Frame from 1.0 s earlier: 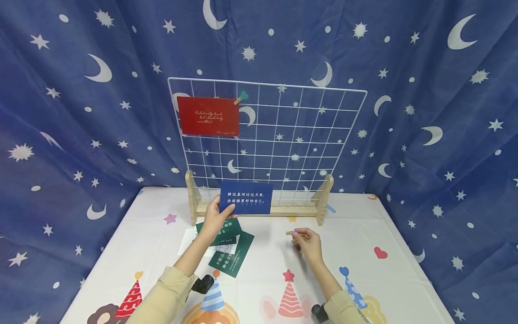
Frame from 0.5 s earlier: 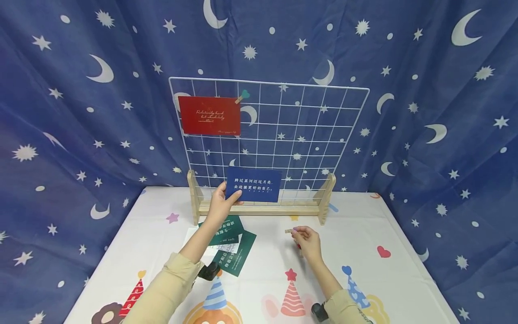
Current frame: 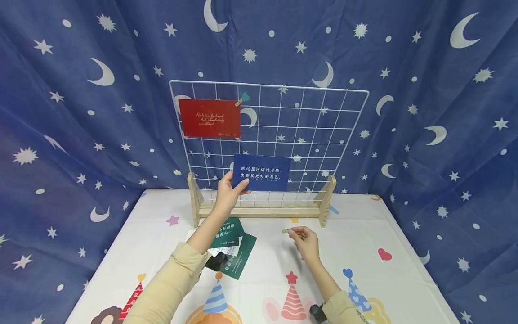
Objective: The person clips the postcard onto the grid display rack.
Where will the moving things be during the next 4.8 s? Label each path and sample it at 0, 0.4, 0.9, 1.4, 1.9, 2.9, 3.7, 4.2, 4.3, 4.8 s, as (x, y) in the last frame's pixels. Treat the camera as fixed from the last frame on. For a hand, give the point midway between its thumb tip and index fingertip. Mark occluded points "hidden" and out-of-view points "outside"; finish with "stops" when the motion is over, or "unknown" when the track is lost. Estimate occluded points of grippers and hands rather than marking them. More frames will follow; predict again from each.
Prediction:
blue postcard: (261, 173) (265, 162) (271, 145) (277, 132) (281, 129) (279, 125) stops
wooden clip with purple heart: (287, 231) (287, 223) (290, 214) (293, 196) (300, 166) (311, 102) (309, 103) (306, 106) stops
left hand: (246, 175) (250, 164) (255, 149) (261, 136) (265, 133) (264, 130) (262, 128) stops
right hand: (289, 230) (288, 222) (291, 212) (295, 195) (306, 166) (316, 98) (313, 98) (307, 100) stops

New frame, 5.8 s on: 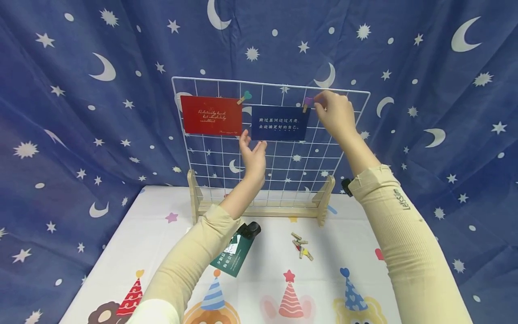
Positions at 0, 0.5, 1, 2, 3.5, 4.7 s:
left hand: (255, 136) (251, 141) (249, 148) (242, 165) (230, 216) (220, 243)
right hand: (315, 100) (318, 112) (316, 130) (315, 156) (315, 207) (319, 238)

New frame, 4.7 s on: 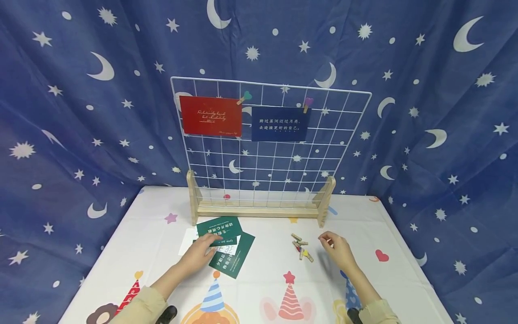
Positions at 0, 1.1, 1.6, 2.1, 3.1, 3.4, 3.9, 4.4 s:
white postcard with grey characters: (228, 249) (227, 256) (225, 264) stops
green postcard with Chinese text: (219, 229) (218, 235) (217, 242) (218, 242) (218, 237) (218, 237) (217, 238) (214, 235)
green postcard with English text: (225, 241) (218, 248) (208, 255) (193, 249) (193, 249) (193, 249) (193, 249) hidden
left hand: (219, 244) (220, 266) (216, 278) (218, 280) (236, 263) (236, 262) (239, 258) (239, 256)
right hand: (319, 239) (314, 243) (313, 243) (313, 243) (307, 237) (306, 237) (307, 237) (311, 237)

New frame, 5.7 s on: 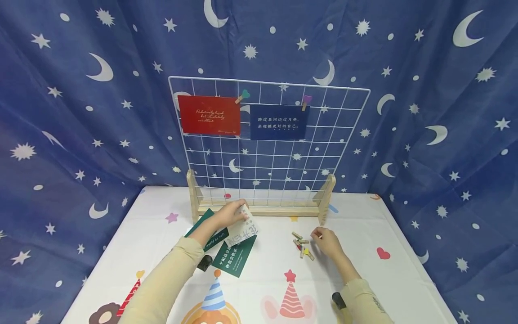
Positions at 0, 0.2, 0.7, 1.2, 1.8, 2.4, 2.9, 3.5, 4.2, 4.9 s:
white postcard with grey characters: (241, 227) (246, 224) (251, 225) (248, 226) (241, 220) (238, 210) (238, 205) (240, 203) (241, 202) (244, 205)
wooden clip with green heart: (303, 241) (303, 241) (303, 241) (301, 239) (299, 237) (297, 235) (298, 231) (301, 226) (307, 226) (310, 228)
green postcard with Chinese text: (206, 230) (206, 232) (201, 244) stops
green postcard with English text: (215, 242) (216, 243) (219, 254) stops
left hand: (247, 213) (247, 210) (249, 219) (244, 228) (236, 222) (232, 214) (232, 210) (234, 207) (236, 207) (239, 209)
right hand: (312, 236) (310, 236) (304, 235) (299, 237) (297, 238) (298, 237) (300, 232) (302, 228) (307, 225) (309, 227)

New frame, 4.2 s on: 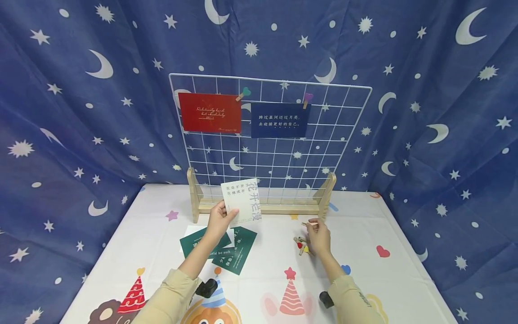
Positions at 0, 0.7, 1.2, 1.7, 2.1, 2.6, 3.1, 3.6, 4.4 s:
white postcard with grey characters: (242, 201) (244, 203) (254, 197) (269, 191) (279, 180) (299, 178) (310, 172) (326, 158) (341, 134)
wooden clip with green heart: (308, 224) (310, 226) (313, 223) (315, 220) (321, 217) (323, 208) (338, 192) (357, 165) (372, 106)
left hand: (237, 205) (239, 207) (248, 204) (260, 198) (270, 184) (283, 184) (291, 180) (307, 166) (323, 144)
right hand: (307, 223) (309, 225) (313, 224) (317, 221) (320, 215) (323, 206) (338, 191) (361, 160) (377, 101)

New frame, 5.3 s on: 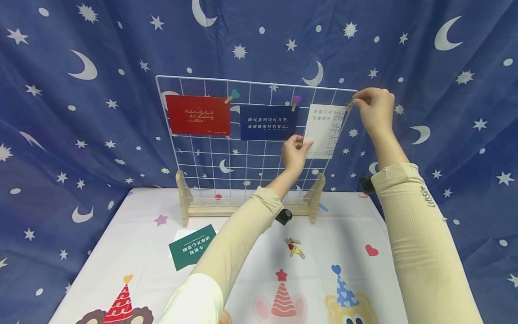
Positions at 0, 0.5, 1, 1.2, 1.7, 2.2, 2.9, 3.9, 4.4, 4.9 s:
left hand: (309, 140) (310, 140) (309, 140) (307, 139) (306, 139) (305, 143) (301, 151) (285, 155) (271, 157) (255, 162)
right hand: (355, 97) (351, 98) (348, 101) (347, 100) (345, 98) (343, 100) (347, 98) (346, 119) (340, 134) (333, 153)

